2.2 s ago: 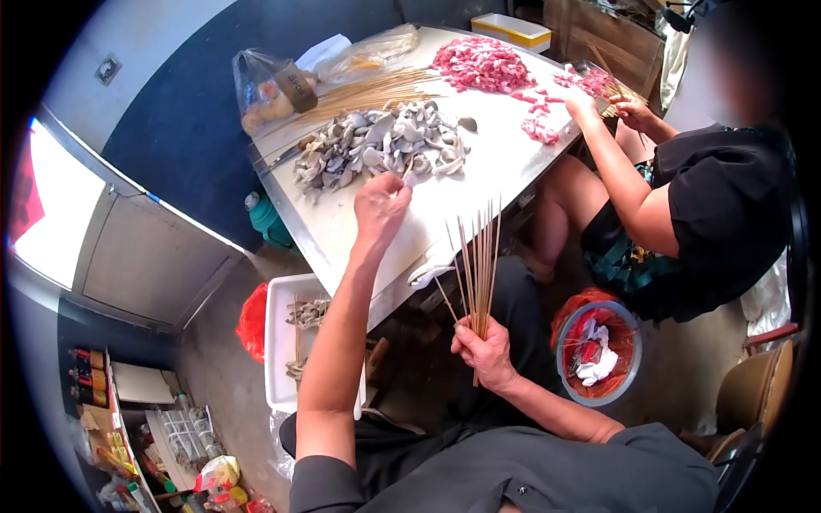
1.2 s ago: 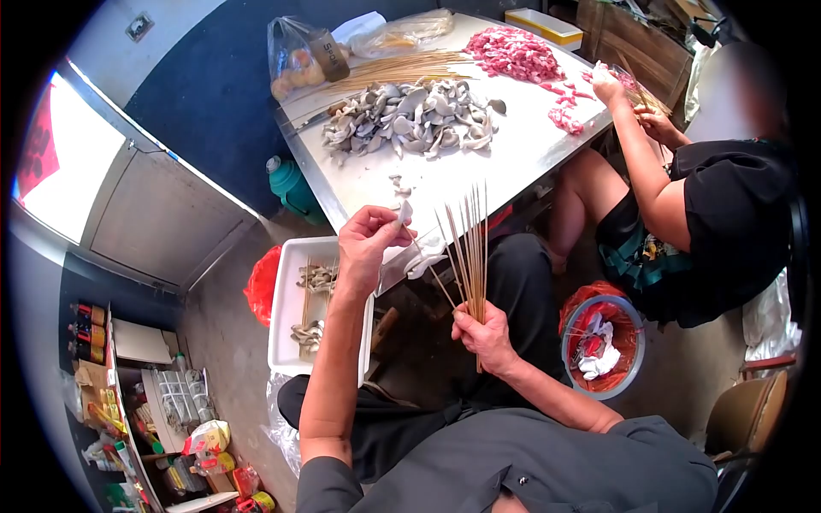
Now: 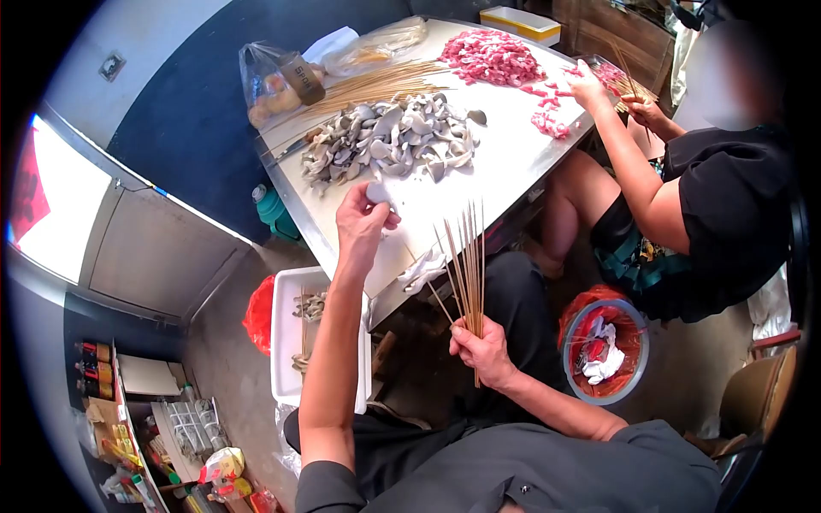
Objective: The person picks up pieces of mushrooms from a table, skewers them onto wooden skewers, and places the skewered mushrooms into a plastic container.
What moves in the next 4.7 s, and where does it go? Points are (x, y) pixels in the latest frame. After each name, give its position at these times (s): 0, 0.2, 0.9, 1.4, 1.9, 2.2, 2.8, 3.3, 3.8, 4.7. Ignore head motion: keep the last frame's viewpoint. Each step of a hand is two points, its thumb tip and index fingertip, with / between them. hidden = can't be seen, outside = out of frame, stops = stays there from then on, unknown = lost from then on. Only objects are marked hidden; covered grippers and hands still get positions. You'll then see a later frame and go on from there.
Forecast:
bundle of wooden skewers: (472, 295) (472, 301) (462, 314) (471, 304) (474, 294) (472, 299) (468, 307) (466, 308) (468, 305) (474, 295)
wooden skewer pair with mushrooms: (428, 281) (428, 283) (416, 302) (427, 289) (429, 279) (426, 284) (421, 293) (418, 296) (419, 290) (428, 280)
oyster mushroom piece: (377, 192) (380, 234) (377, 260) (413, 277) hidden hidden hidden hidden hidden hidden
oyster mushroom piece: hidden hidden hidden hidden (380, 152) (370, 188) (386, 250) (385, 258) (400, 271) hidden
left hand: (385, 201)/(383, 191) (387, 240)/(385, 230) (377, 264)/(375, 251) (394, 292)/(410, 268) (390, 174)/(390, 167) (381, 185)/(378, 184) (380, 236)/(390, 240) (383, 241)/(388, 246) (395, 245)/(398, 249) (379, 202)/(373, 201)
right hand: (457, 329)/(456, 330) (457, 331)/(456, 334) (447, 346)/(448, 346) (455, 336)/(454, 337) (457, 328)/(456, 329) unknown

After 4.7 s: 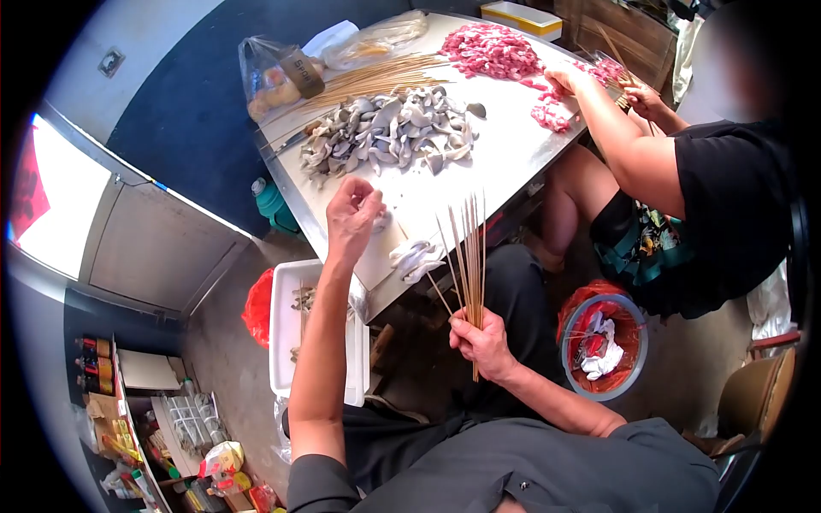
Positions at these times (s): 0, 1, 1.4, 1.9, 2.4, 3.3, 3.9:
bundle of wooden skewers: (472, 287) (468, 299) (466, 304) (467, 295) (471, 284) stops
wooden skewer pair with mushrooms: (426, 272) (421, 284) (419, 290) (447, 322) (434, 286) stops
oyster mushroom piece: (363, 199) (376, 236) (396, 259) (433, 298) hidden hidden hidden
oyster mushroom piece: hidden hidden hidden hidden hidden (361, 154) (361, 199)
left hand: (377, 194)/(371, 193) (381, 236)/(376, 228) (397, 258)/(390, 256) (434, 296)/(430, 297) (389, 215)/(388, 213) (373, 161)/(364, 151) (362, 201)/(361, 190)

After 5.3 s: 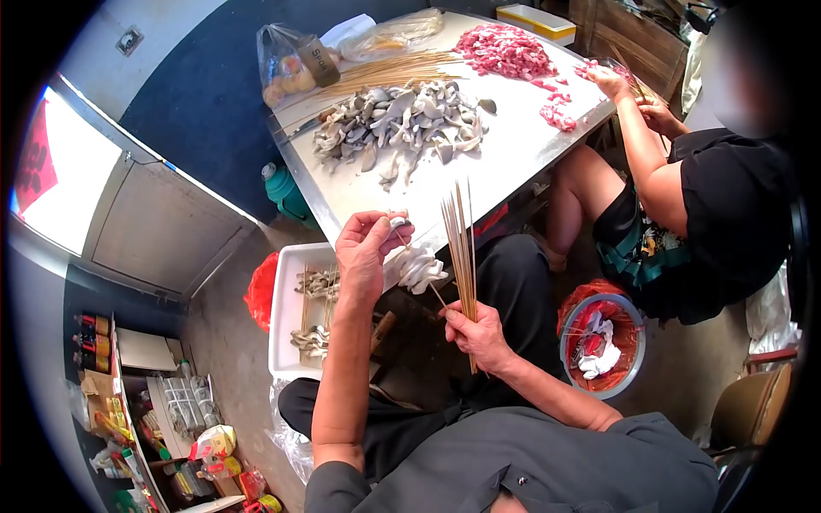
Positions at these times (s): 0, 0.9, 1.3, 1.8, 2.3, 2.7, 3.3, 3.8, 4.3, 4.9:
bundle of wooden skewers: hidden (421, 285) (388, 316) (405, 355) (407, 359) (396, 366) (398, 363) (405, 357) (407, 353) (408, 345)
wooden skewer pair with mushrooms: hidden (401, 297) (367, 330) (320, 351) (317, 363) (322, 359) (325, 356) (344, 353) (349, 349) (360, 349)
oyster mushroom piece: (398, 224) (378, 269) hidden hidden hidden hidden hidden hidden hidden hidden
left hand: (383, 218)/(386, 216) (385, 291)/(382, 287) (360, 325)/(358, 309) (306, 344)/(300, 335) (303, 353)/(294, 344) (314, 351)/(305, 342) (311, 351)/(300, 340) (335, 349)/(326, 336) (326, 346)/(326, 335) (331, 341)/(333, 337)

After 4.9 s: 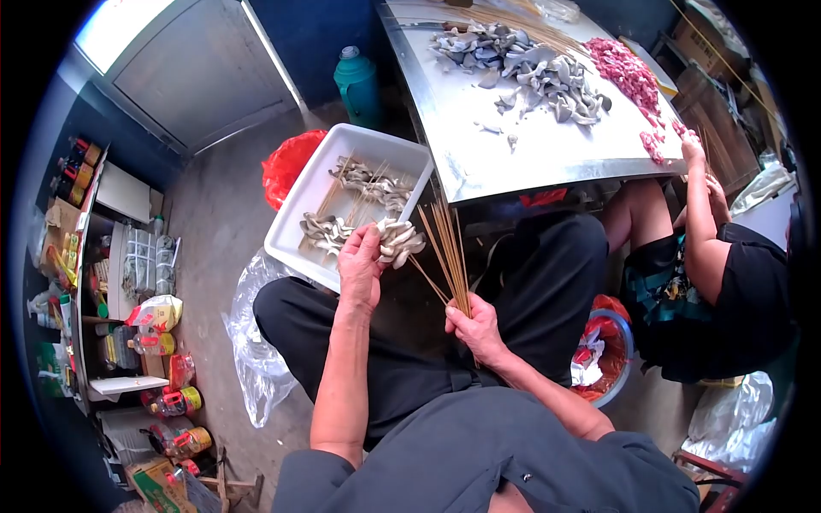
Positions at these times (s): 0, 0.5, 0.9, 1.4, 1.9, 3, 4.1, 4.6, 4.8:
bundle of wooden skewers: (455, 269) (453, 270) (449, 268) (453, 276) (451, 276) (453, 274) (455, 277) (445, 264) (439, 266)
wooden skewer pair with mushrooms: (405, 251) (405, 247) (392, 248) (372, 241) (373, 240) (395, 252) (421, 274) (431, 288) (427, 293)
left hand: (378, 229)/(380, 226) (400, 246)/(386, 222) (381, 240)/(367, 222) (361, 235)/(346, 219) (362, 231)/(346, 216) (364, 225)/(370, 221) (399, 245)/(405, 242) (414, 256)/(420, 259) (416, 262)/(420, 267)
right hand: (450, 309)/(451, 311) (446, 308)/(446, 310) (445, 307)/(446, 309) (447, 314)/(447, 316) (447, 314)/(447, 315) (451, 311)/(451, 313) (450, 311)/(450, 314) (436, 296)/(431, 296) (433, 297)/(427, 298)

